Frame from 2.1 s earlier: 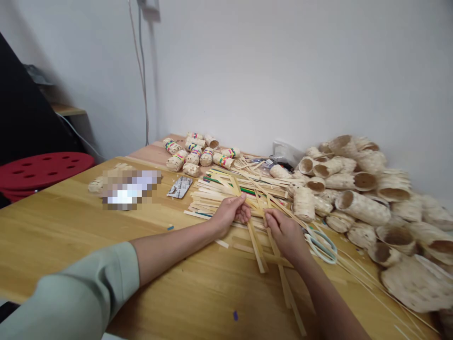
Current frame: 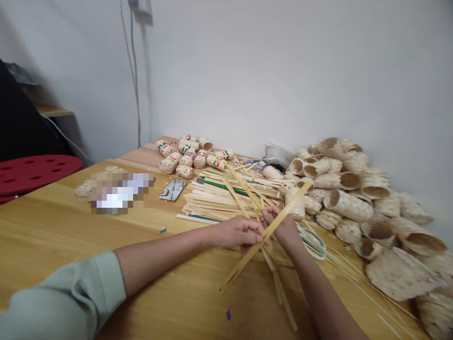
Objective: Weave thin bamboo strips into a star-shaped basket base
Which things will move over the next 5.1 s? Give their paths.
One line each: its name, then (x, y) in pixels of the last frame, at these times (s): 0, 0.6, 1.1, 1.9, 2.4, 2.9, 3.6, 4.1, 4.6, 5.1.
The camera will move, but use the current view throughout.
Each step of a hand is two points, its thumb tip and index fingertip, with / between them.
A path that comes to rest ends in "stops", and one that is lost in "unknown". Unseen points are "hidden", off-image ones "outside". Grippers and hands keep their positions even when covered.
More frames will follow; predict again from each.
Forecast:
dark yellow bamboo strip: (266, 236) (252, 198) (249, 204) (282, 231) (247, 212) (242, 212) (220, 182) (221, 183) (222, 191) (227, 200)
yellow bamboo strip: (242, 208) (247, 212) (244, 208) (252, 200) (246, 208) (243, 206) (224, 177) (227, 180) (227, 185) (229, 195)
pale bamboo strip: hidden hidden hidden hidden hidden hidden (250, 218) (266, 202) (317, 187) (269, 194)
left hand: (269, 240)/(263, 247) (253, 203)/(246, 205) (249, 208)/(242, 217) (261, 213)/(265, 212) (250, 207)/(248, 214) (248, 207)/(244, 214) (222, 178)/(222, 182) (223, 180)/(223, 183) (225, 185)/(225, 188) (233, 193)/(230, 198)
right hand: (261, 212)/(262, 216) (264, 215)/(262, 218) (255, 222)/(252, 216) (268, 214)/(262, 205) (258, 217)/(248, 211) (256, 217)/(247, 213) (249, 220)/(248, 215) (263, 210)/(267, 213) (304, 202)/(305, 201) (273, 205)/(271, 211)

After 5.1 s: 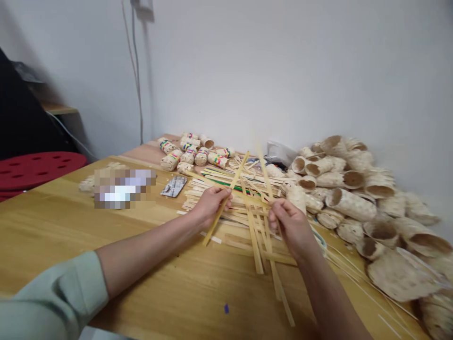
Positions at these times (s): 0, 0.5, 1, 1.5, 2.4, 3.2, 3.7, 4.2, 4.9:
dark yellow bamboo strip: (227, 197) (236, 204) (237, 205) (225, 188) (234, 201) (232, 202) (228, 200) (229, 200) (231, 205)
yellow bamboo strip: (229, 192) (238, 196) (240, 199) (229, 187) (244, 210) (242, 210) (239, 207) (238, 204) (240, 212)
pale bamboo strip: (270, 192) (244, 212) (244, 213) (231, 197) (234, 216) (232, 216) (231, 212) (231, 211) (232, 217)
pale bamboo strip: hidden hidden hidden hidden (270, 210) (281, 187) (285, 189) (291, 195) (283, 199)
left hand: (233, 190)/(230, 195) (240, 201)/(238, 203) (243, 203)/(238, 208) (231, 187)/(228, 192) (239, 202)/(235, 206) (236, 203)/(232, 209) (235, 200)/(230, 203) (235, 199)/(231, 204) (237, 205)/(231, 211)
right hand: (273, 203)/(271, 208) (245, 214)/(244, 223) (243, 215)/(243, 224) (287, 198)/(280, 201) (270, 208)/(269, 213) (288, 199)/(285, 210) (294, 200)/(291, 207) (294, 200)/(290, 198) (286, 202)/(281, 206)

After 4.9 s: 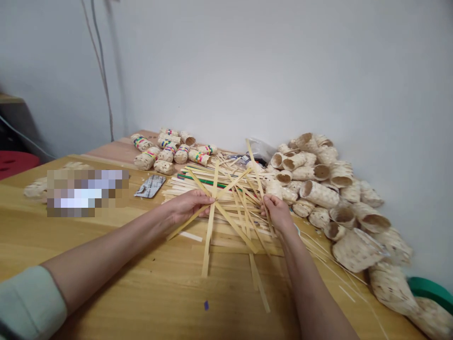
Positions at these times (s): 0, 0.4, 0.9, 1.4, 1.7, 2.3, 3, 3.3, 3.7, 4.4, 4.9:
dark yellow bamboo strip: (211, 202) (211, 202) (211, 206) (222, 208) (222, 206) (215, 196) (225, 199) (226, 201) (225, 199) (227, 210) (225, 212)
yellow bamboo strip: (220, 209) (219, 208) (220, 211) (225, 211) (224, 209) (219, 193) (225, 204) (225, 206) (225, 205) (228, 214) (230, 215)
pale bamboo strip: (212, 213) (212, 214) (214, 215) (221, 215) (222, 215) (217, 205) (221, 210) (221, 210) (220, 210) (223, 225) (223, 223)
pale bamboo strip: (262, 193) (257, 189) (233, 203) (226, 205) (225, 205) (220, 193) (225, 199) (226, 201) (226, 201) (230, 210) (233, 212)
left hand: (217, 201)/(211, 208) (218, 203)/(208, 211) (220, 204)/(214, 212) (228, 211)/(221, 216) (228, 210)/(223, 212) (221, 193)/(215, 205) (228, 202)/(221, 212) (229, 203)/(223, 212) (229, 202)/(222, 212) (234, 213)/(227, 220) (230, 208)/(223, 215)
right hand: (264, 196)/(260, 200) (258, 195)/(256, 198) (242, 201)/(245, 213) (230, 206)/(237, 217) (232, 204)/(236, 213) (230, 206)/(230, 207) (239, 198)/(239, 202) (246, 193)/(248, 199) (242, 196)/(243, 199) (249, 191)/(246, 185) (240, 163)/(235, 153)

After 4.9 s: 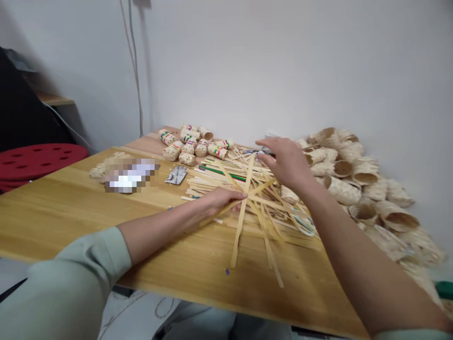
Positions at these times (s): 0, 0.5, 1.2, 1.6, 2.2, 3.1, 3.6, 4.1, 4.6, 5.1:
dark yellow bamboo strip: (244, 198) (227, 181) (230, 181) (229, 180) (233, 183) (239, 184) (248, 191) (248, 196) (258, 195) (255, 196)
yellow bamboo strip: (249, 201) (233, 179) (235, 179) (233, 177) (239, 182) (244, 186) (252, 192) (251, 196) (260, 191) (259, 190)
pale bamboo strip: (243, 208) (233, 188) (235, 186) (233, 186) (237, 189) (241, 190) (247, 195) (248, 200) (261, 199) (259, 198)
pale bamboo strip: (252, 198) (236, 175) (236, 176) (234, 175) (235, 179) (242, 182) (248, 190) (250, 195) (259, 192) (257, 191)
left hand: (249, 195)/(243, 201) (230, 177)/(230, 178) (233, 178)/(233, 183) (231, 176)/(230, 180) (235, 180)/(236, 183) (241, 183)/(241, 187) (249, 191)/(247, 200) (251, 194)/(251, 200) (253, 203)/(251, 206) (250, 197)/(255, 207)
right hand: (260, 155)/(255, 146) (237, 200)/(235, 209) (238, 197)/(235, 206) (245, 199)/(241, 207) (261, 189)/(255, 190) (254, 191)/(249, 187) (249, 191)/(248, 191) (249, 192)/(249, 194) (261, 189)/(264, 193) (260, 189)/(260, 192)

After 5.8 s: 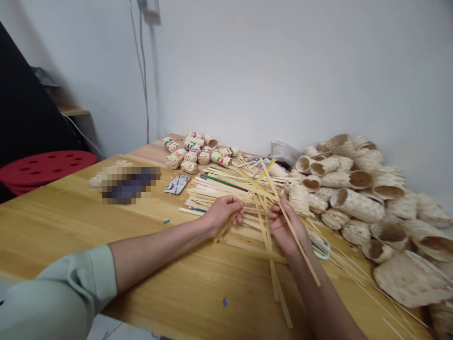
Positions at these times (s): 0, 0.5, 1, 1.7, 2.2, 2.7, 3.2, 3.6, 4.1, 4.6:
dark yellow bamboo strip: (245, 199) (254, 211) (247, 209) (238, 208) (236, 204) (233, 203) (239, 207) (241, 207) (241, 208) (234, 202)
yellow bamboo strip: (263, 189) (262, 205) (251, 208) (265, 202) (265, 200) (291, 190) (266, 204) (258, 207) (257, 207) (249, 202)
pale bamboo strip: (287, 217) (263, 214) (251, 215) (248, 210) (244, 207) (242, 204) (246, 211) (248, 214) (248, 214) (241, 207)
pale bamboo strip: (239, 197) (259, 204) (251, 208) (243, 200) (240, 197) (240, 194) (246, 200) (250, 203) (249, 203) (240, 196)
left hand: (248, 203)/(241, 207) (260, 218)/(258, 212) (256, 209)/(253, 220) (246, 202)/(247, 207) (241, 200)/(242, 204) (237, 198)/(241, 201) (244, 203)/(247, 208) (245, 205)/(250, 210) (247, 206)/(250, 209) (237, 198)/(240, 204)
right hand: (280, 199)/(281, 196) (265, 205)/(267, 205) (254, 208)/(258, 207) (267, 205)/(270, 207) (267, 204)/(269, 201) (302, 200)/(299, 199) (269, 201)/(263, 204) (261, 205)/(251, 204) (258, 206)/(247, 205) (252, 208)/(247, 211)

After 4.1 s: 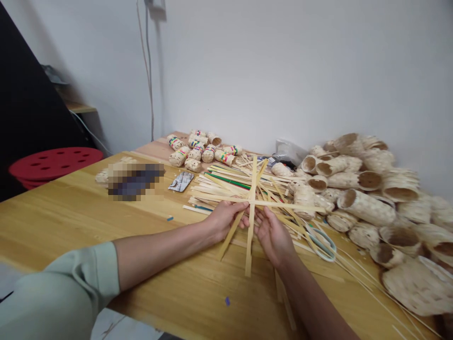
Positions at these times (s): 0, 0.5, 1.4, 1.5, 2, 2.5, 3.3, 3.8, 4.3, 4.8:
dark yellow bamboo strip: (245, 207) (238, 201) (241, 200) (241, 200) (240, 199) (248, 205) (252, 206) (245, 201) (250, 206) (254, 209)
yellow bamboo strip: (262, 207) (254, 201) (250, 200) (250, 200) (249, 199) (254, 205) (254, 204) (269, 214) (271, 211) (263, 210)
pale bamboo strip: (252, 213) (246, 206) (249, 203) (248, 203) (248, 205) (253, 209) (255, 213) (250, 205) (254, 212) (257, 215)
pale bamboo strip: (253, 202) (245, 195) (246, 197) (246, 197) (245, 196) (252, 202) (253, 204) (250, 198) (254, 205) (256, 207)
left hand: (252, 205)/(255, 208) (241, 197)/(244, 203) (245, 198)/(249, 203) (245, 199)/(248, 204) (243, 197)/(247, 204) (252, 207)/(253, 213) (257, 207)/(253, 218) (249, 199)/(250, 207) (253, 207)/(258, 212) (256, 211)/(259, 218)
right hand: (263, 206)/(252, 204) (257, 208)/(251, 210) (251, 214)/(251, 216) (252, 213)/(251, 216) (259, 214)/(253, 211) (262, 212)/(259, 205) (267, 211)/(260, 207) (267, 211)/(265, 207) (257, 208)/(253, 208) (260, 207)/(255, 217)

